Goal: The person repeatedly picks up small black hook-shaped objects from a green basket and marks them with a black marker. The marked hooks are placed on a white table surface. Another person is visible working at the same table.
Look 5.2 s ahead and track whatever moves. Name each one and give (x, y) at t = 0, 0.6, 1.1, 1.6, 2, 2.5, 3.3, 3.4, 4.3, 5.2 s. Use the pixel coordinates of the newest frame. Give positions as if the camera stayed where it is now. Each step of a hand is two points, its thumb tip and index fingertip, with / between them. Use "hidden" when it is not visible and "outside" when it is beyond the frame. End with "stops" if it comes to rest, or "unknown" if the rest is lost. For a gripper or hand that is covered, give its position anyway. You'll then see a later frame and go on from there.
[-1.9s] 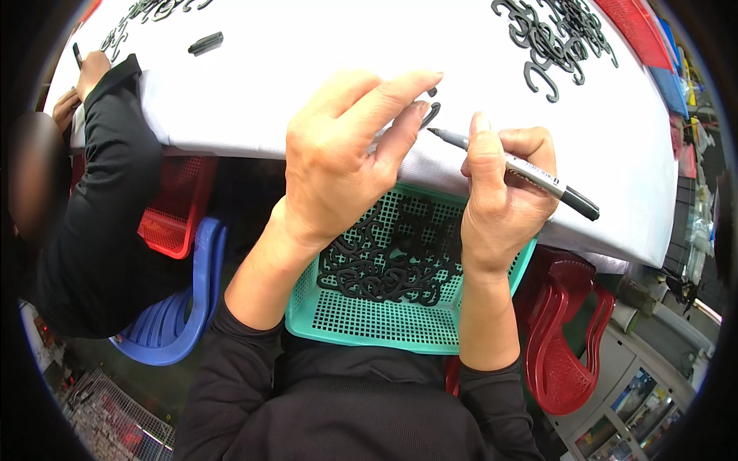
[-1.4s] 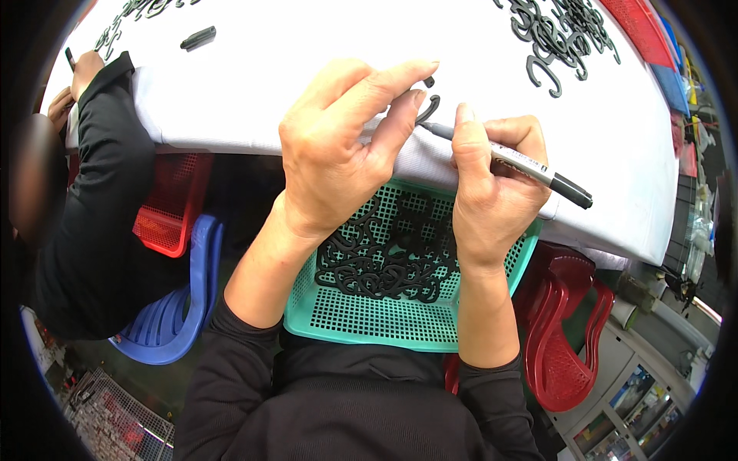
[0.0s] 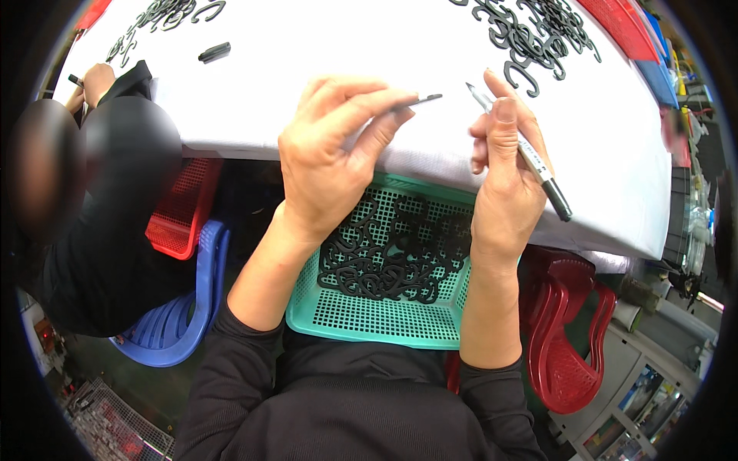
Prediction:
black marker with silver barrel: (521, 146) (485, 160) (481, 161) (493, 173) (486, 158) (478, 156) (548, 111) (541, 113) (509, 157) (491, 153)
black plastic hook: (415, 101) (407, 109) (413, 108) (413, 114) (386, 136) (389, 136) (363, 262) stops
black plastic hook: (520, 78) (520, 78) (520, 78) (520, 78) (520, 78) (520, 78) (515, 90) (505, 102) (405, 131) (400, 133)
left hand: (395, 117)/(407, 92) (397, 111)/(394, 94) (395, 113)/(392, 94) (385, 116)/(387, 96) (378, 122)/(393, 106) (373, 125)/(395, 106) (396, 190)/(426, 162) (398, 172)/(421, 144) (391, 122)/(407, 101) (387, 121)/(404, 100)
right hand: (489, 102)/(482, 93) (441, 123)/(456, 146) (437, 127)/(450, 151) (453, 135)/(471, 157) (443, 126)/(460, 149) (431, 120)/(448, 147) (523, 96)/(534, 80) (515, 99)/(528, 81) (472, 119)/(478, 128) (440, 123)/(457, 147)

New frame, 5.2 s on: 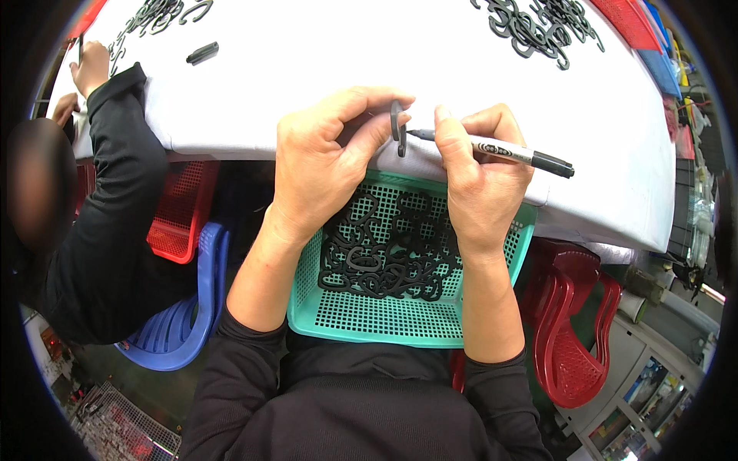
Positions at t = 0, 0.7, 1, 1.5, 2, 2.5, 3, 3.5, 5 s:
black marker with silver barrel: (494, 148) (511, 166) (496, 160) (491, 158) (509, 165) (515, 162) (503, 155) (494, 148) (493, 138)
black plastic hook: (398, 128) (412, 109) (411, 108) (411, 107) (409, 109) (430, 122) (408, 106) (414, 106) (397, 129)
left hand: (383, 116)/(400, 94) (397, 113)/(401, 83) (400, 114)/(406, 76) (402, 113)/(410, 75) (398, 115)/(402, 69) (386, 123)/(418, 99) (398, 112)/(397, 93) (406, 114)/(401, 100) (382, 116)/(406, 95)
right hand: (439, 117)/(457, 142) (465, 122)/(481, 151) (448, 119)/(465, 146) (442, 120)/(459, 146) (461, 112)/(465, 105) (467, 108)/(462, 103) (448, 117)/(461, 142) (435, 116)/(450, 139) (433, 111)/(450, 133)

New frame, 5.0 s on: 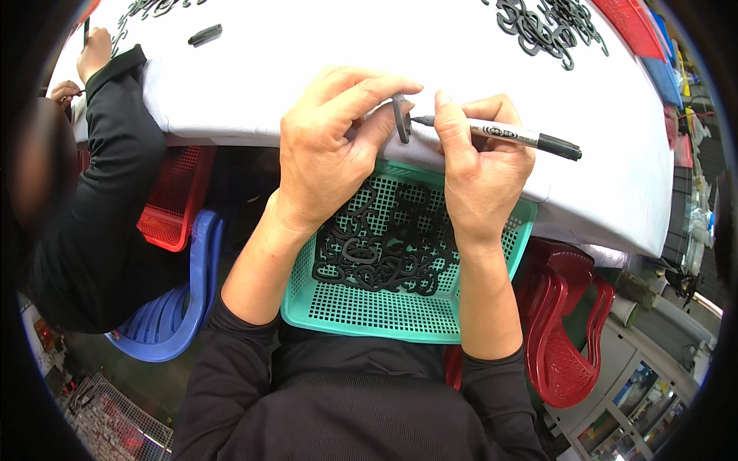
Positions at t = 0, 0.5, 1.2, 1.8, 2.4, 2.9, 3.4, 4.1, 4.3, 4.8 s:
black marker with silver barrel: (498, 131) (574, 96) (507, 42) (543, 110) (540, 113) (543, 165) (551, 161) (556, 160) (608, 140) (609, 153)
small bunch of black hooks: (527, 28) (527, 28) (446, 58) stops
black plastic hook: hidden hidden hidden (493, 95) (514, 74) (459, 106) (422, 105) (493, 104) (573, 96) (576, 106)
left hand: (387, 105)/(413, 84) (404, 184)/(434, 154) (388, 123)/(410, 110) (386, 118)/(405, 105) (383, 112)/(398, 102) (447, 108)/(449, 73) (410, 104)/(410, 83) (486, 88)/(496, 78) (527, 22)/(542, 15) outside
right hand: (439, 102)/(455, 125) (553, 43)/(542, 31) (466, 27)/(466, 6) (514, 100)/(527, 73) (534, 91)/(545, 81) (499, 117)/(500, 105) (530, 127)/(523, 104) (512, 105)/(530, 90) (586, 95)/(594, 95) (589, 111)/(597, 116)

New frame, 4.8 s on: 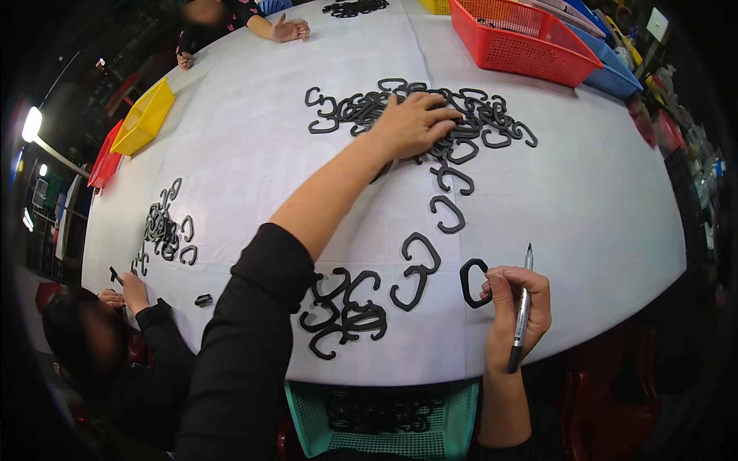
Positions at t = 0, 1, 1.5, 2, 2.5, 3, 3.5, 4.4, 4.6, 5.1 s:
black marker with silver barrel: (524, 309) (504, 307) (502, 311) (496, 309) (492, 303) (467, 339) (323, 388) (378, 362) stops
black plastic hook: (475, 282) (464, 282) (461, 285) (457, 282) (456, 276) (406, 312) (254, 337) (319, 344) stops
large bunch of black hooks: (409, 118) (263, 80) (252, 81) (223, 102) (223, 102) (223, 102) hidden hidden hidden hidden
left hand: (447, 127)/(455, 115) (271, 85)/(278, 75) (318, 71)/(322, 64) (321, 65)/(318, 53) (351, 99)/(361, 90) (371, 315)/(376, 279) (245, 339)/(251, 326) (317, 348)/(313, 341) stops
right hand: (493, 277)/(504, 276) (484, 279)/(488, 279) (481, 284)/(484, 284) (472, 285)/(479, 281) (471, 272)/(476, 269) (423, 307)/(436, 304) (308, 382)/(296, 366) (339, 353)/(355, 358) (335, 347)/(353, 357) (335, 346)/(352, 356)

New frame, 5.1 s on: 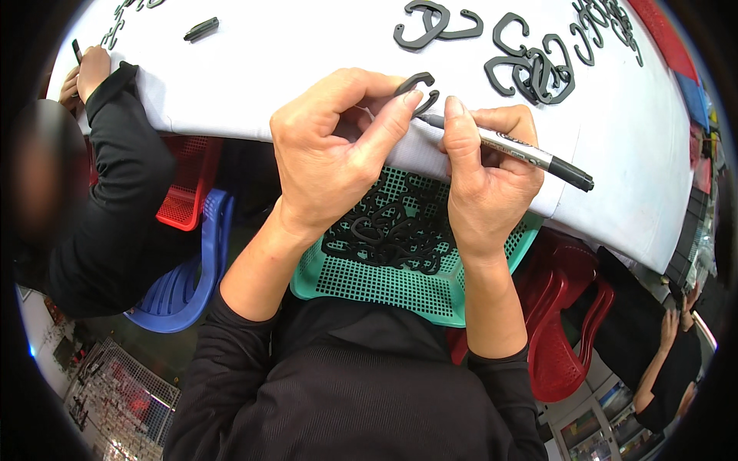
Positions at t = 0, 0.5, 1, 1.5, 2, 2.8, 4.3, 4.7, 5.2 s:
black marker with silver barrel: (507, 145) (506, 147) (536, 159) (509, 144) (503, 142) (536, 187) (508, 148) (505, 146) (527, 155)
black plastic hook: (416, 93) (418, 93) (415, 106) (391, 127) (392, 128) (442, 135) hidden (419, 90) (391, 124)
left hand: (410, 101)/(404, 90) (413, 101)/(405, 88) (390, 107)/(398, 83) (377, 116)/(394, 91) (378, 116)/(394, 91) (414, 117)/(467, 83) unknown
right hand: (444, 107)/(464, 131) (442, 107)/(462, 128) (483, 120)/(501, 140) (443, 109)/(462, 131) (438, 108)/(458, 130) (466, 121)/(498, 107) (448, 109)/(463, 126) (446, 109)/(463, 126) (474, 117)/(489, 137)

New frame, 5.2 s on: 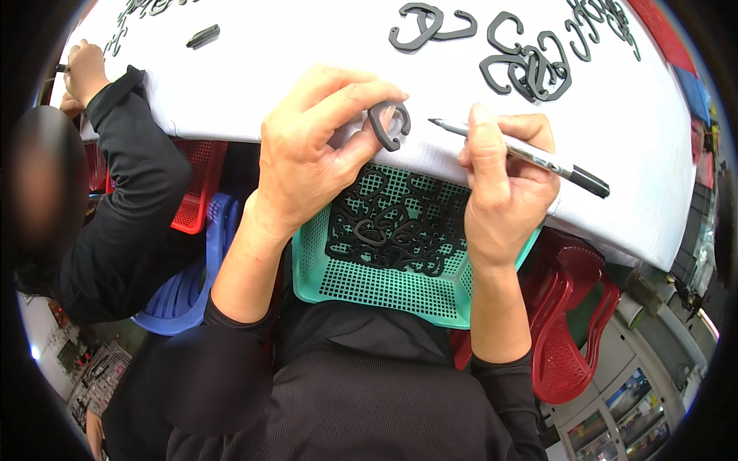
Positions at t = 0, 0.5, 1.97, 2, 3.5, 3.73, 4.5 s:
black marker with silver barrel: (524, 151) (506, 137) (518, 86) (516, 87) (500, 132) (533, 153) (501, 149)
black plastic hook: (414, 28) (414, 28) (418, 118) (417, 122) (394, 111) (411, 94) (414, 91)
left hand: (383, 113)/(394, 90) (387, 114)/(399, 92) (390, 105)/(422, 64) (394, 108)/(424, 68) (373, 95)/(395, 73) (382, 95)/(398, 69) (401, 96)/(418, 56)
right hand: (469, 115)/(485, 135) (447, 103)/(460, 120) (440, 94)/(447, 62) (439, 94)/(444, 63) (434, 99)/(453, 120) (486, 106)/(501, 129) (438, 105)/(458, 125)

